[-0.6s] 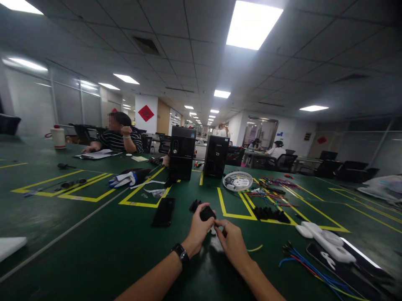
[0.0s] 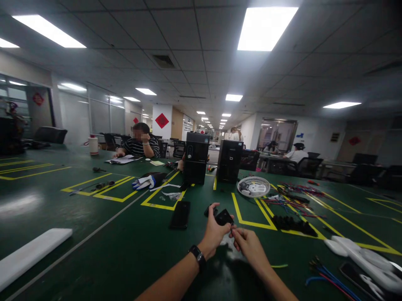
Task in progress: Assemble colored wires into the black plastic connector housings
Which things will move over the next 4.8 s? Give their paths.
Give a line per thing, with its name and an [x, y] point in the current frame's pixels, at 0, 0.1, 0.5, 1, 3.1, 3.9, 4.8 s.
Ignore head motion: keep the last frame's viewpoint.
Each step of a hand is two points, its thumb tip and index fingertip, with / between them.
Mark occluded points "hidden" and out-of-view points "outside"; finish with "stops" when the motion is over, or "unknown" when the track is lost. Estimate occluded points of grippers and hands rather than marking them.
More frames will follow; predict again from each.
long green-yellow wire: [276, 267] [277, 261] [281, 266] [267, 270] [134, 227] stops
black connector housing: [224, 218] [226, 217] [228, 221] [216, 218] [213, 210] [221, 215] [221, 215]
black connector housing: [280, 222] [280, 222] [280, 222] [280, 222] [230, 222] hidden [233, 235]
left hand: [233, 224]/[221, 205] [233, 224]/[222, 204] [236, 227]/[223, 207] [213, 205]/[221, 213] [211, 210]/[209, 206] [233, 223]/[233, 219] [231, 222]/[236, 222]
right hand: [234, 228]/[232, 239] [234, 227]/[233, 238] [236, 230]/[234, 241] [224, 232]/[221, 240] [227, 228]/[229, 215] [262, 222]/[265, 218] [339, 274]/[340, 280]

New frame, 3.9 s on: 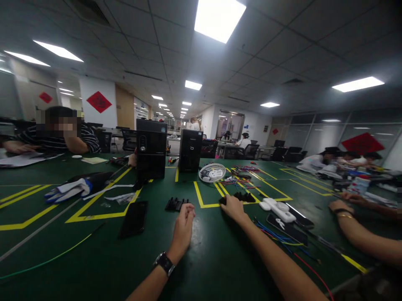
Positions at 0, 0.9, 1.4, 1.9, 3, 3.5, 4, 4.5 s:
short blue wire: hidden [255, 231] hidden hidden [191, 231] [169, 233] [143, 235] [113, 238]
black connector housing: hidden [194, 221] [183, 213] [183, 215] [185, 217] [183, 215] [165, 208] [192, 220]
left hand: [194, 211]/[193, 208] [192, 211]/[197, 209] [175, 205]/[181, 204] [177, 205]/[181, 205] [177, 206]/[184, 206] [176, 205]/[183, 205] [161, 200]/[169, 200] [185, 209]/[190, 211]
right hand: [219, 203]/[221, 199] [266, 224]/[266, 227] [200, 218]/[192, 213] [195, 223]/[186, 214] [194, 229]/[187, 216] [192, 231]/[184, 217] [205, 229]/[197, 225] [125, 204]/[126, 205]

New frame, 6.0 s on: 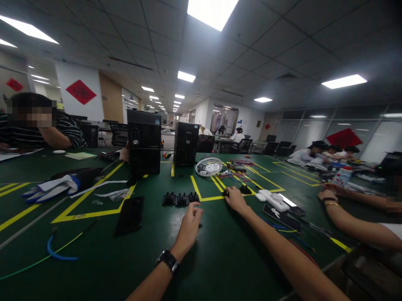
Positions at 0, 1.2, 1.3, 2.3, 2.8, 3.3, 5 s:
long red wire: [294, 243] [257, 207] [255, 205] [232, 218] [233, 219] [236, 217] [98, 261]
black connector housing: hidden [194, 213] [189, 210] [188, 210] [191, 208] [196, 209] [184, 208]
left hand: [201, 209]/[200, 205] [190, 204]/[192, 204] [184, 202]/[187, 200] [182, 200]/[188, 198] [185, 201]/[190, 197] [192, 204]/[197, 199] [176, 202]/[181, 201]

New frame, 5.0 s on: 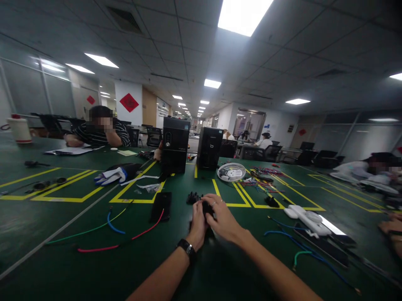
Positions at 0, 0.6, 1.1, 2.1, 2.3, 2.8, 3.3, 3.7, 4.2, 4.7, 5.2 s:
long blue wire: [308, 250] [308, 250] [308, 250] [308, 250] [308, 250] [306, 250] [280, 223] [246, 244] [234, 255] [237, 264] [250, 276]
black connector housing: [207, 208] [226, 202] stops
black connector housing: [271, 202] [271, 202] [269, 202] [229, 217] [234, 220] [225, 216] [217, 215] [208, 205] stops
left hand: [200, 202]/[204, 201] [217, 207]/[213, 202] [224, 213]/[222, 207] [219, 210]/[225, 211] [226, 215]/[225, 213] [219, 208]/[226, 215] [211, 207]/[218, 207] [203, 200]/[207, 194] stops
right hand: [208, 216]/[200, 201] [233, 209]/[226, 194] [268, 203]/[268, 202] [224, 229]/[221, 225] [229, 236]/[225, 235] [354, 287]/[351, 284] [301, 198]/[297, 196] [238, 191]/[230, 192] [224, 207]/[220, 200] [226, 205]/[222, 210] [221, 210]/[215, 208]

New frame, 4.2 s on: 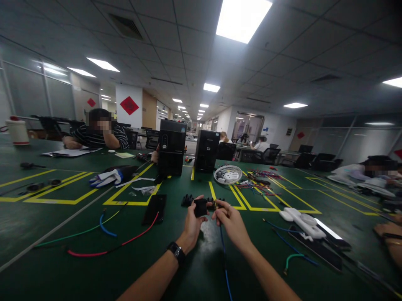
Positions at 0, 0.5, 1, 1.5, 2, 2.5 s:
long blue wire: [225, 258] [227, 267] [240, 279] [222, 273] [244, 229] [250, 239]
black connector housing: [200, 207] [199, 206] [199, 205] [198, 203] [208, 205] [210, 206]
left hand: [196, 203]/[202, 196] [194, 201]/[201, 194] [196, 201]/[202, 195] [195, 199]/[200, 192] [202, 200]/[209, 191] [203, 202]/[210, 192]
right hand: [217, 209]/[213, 202] [218, 207]/[215, 212] [214, 212]/[208, 211] [223, 206]/[219, 210] [215, 211]/[210, 221] [214, 213]/[212, 225]

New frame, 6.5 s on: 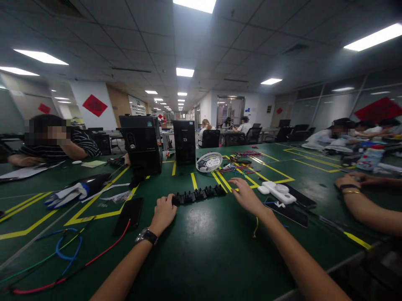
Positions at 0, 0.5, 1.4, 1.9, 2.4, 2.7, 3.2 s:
short green wire: [257, 224] [258, 231] [182, 207] [179, 206] [176, 206] hidden hidden
black connector housing: [199, 195] [225, 190] [221, 191] stops
black connector housing: [210, 192] [234, 187] [228, 188] stops
black connector housing: [220, 191] [242, 185] [236, 186] stops
black connector housing: [177, 200] [205, 200] [177, 205] [181, 208] [180, 209] stops
black connector housing: [188, 197] [216, 196] [211, 194] stops
left hand: [174, 205]/[175, 195] [204, 200]/[200, 190] [185, 211]/[176, 197] [188, 216]/[178, 196] [188, 216]/[175, 194] [187, 217]/[176, 193] [186, 220]/[177, 193]
right hand: [233, 190]/[228, 182] [261, 226]/[252, 223] [191, 205]/[188, 203] [191, 208]/[187, 199] [191, 209]/[185, 200] stops

